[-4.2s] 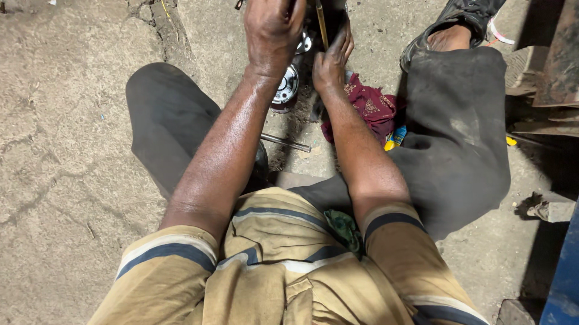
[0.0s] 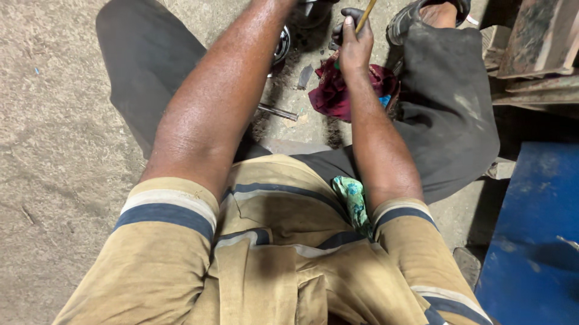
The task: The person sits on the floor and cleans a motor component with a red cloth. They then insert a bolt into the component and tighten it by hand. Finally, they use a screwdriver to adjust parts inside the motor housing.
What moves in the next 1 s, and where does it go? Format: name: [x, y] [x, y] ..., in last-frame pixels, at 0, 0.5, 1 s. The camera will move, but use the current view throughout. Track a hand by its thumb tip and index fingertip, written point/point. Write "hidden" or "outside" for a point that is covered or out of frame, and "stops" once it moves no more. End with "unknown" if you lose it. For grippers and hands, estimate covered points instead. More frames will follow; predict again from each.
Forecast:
screwdriver with yellow shaft and green handle: [363, 20] [378, 9] outside
right hand: [348, 18]/[345, 12] [355, 7]/outside [347, 7]/outside

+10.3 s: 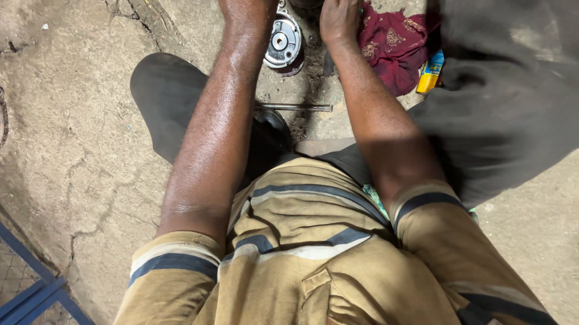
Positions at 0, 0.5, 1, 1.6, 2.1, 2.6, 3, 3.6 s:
screwdriver with yellow shaft and green handle: hidden hidden [397, 25] [379, 64] stops

